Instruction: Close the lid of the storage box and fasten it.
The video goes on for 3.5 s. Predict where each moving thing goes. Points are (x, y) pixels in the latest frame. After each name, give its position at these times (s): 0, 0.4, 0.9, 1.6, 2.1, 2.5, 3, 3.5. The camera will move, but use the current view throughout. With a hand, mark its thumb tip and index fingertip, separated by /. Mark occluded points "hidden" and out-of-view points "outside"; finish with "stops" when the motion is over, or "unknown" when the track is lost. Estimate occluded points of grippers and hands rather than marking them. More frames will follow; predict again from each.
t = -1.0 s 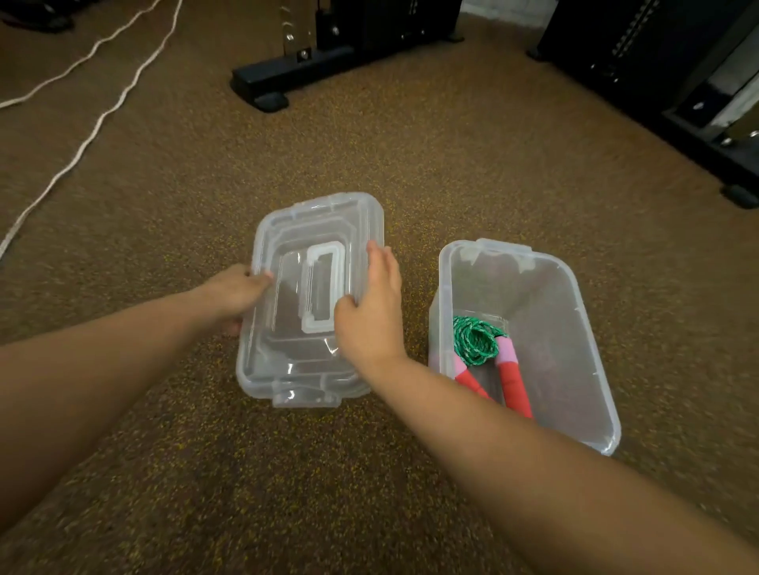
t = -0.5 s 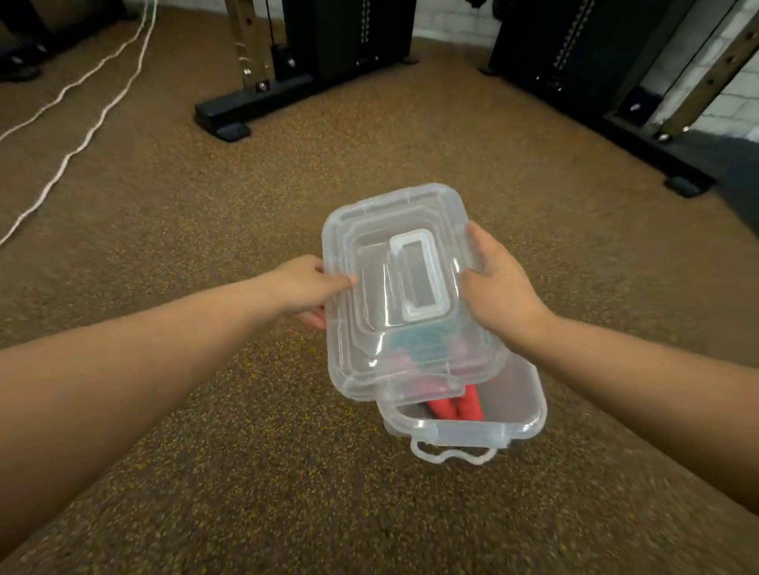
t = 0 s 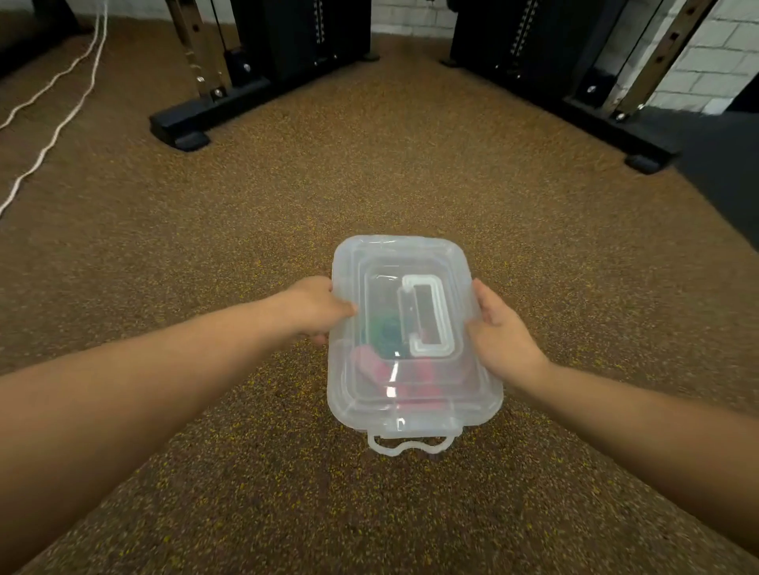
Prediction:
left hand: (353, 304)/(351, 304) (349, 310)/(354, 312) (350, 308)/(356, 315) (393, 237)/(376, 237) (404, 236)/(384, 226) (400, 237)/(387, 230) (399, 407)/(413, 321) (374, 439)/(404, 365)
right hand: (469, 323)/(467, 277) (468, 322)/(459, 279) (464, 323)/(455, 288) (415, 235)/(413, 258) (414, 252)/(409, 242) (415, 246)/(411, 232) (435, 395)/(410, 327) (455, 453)/(424, 376)

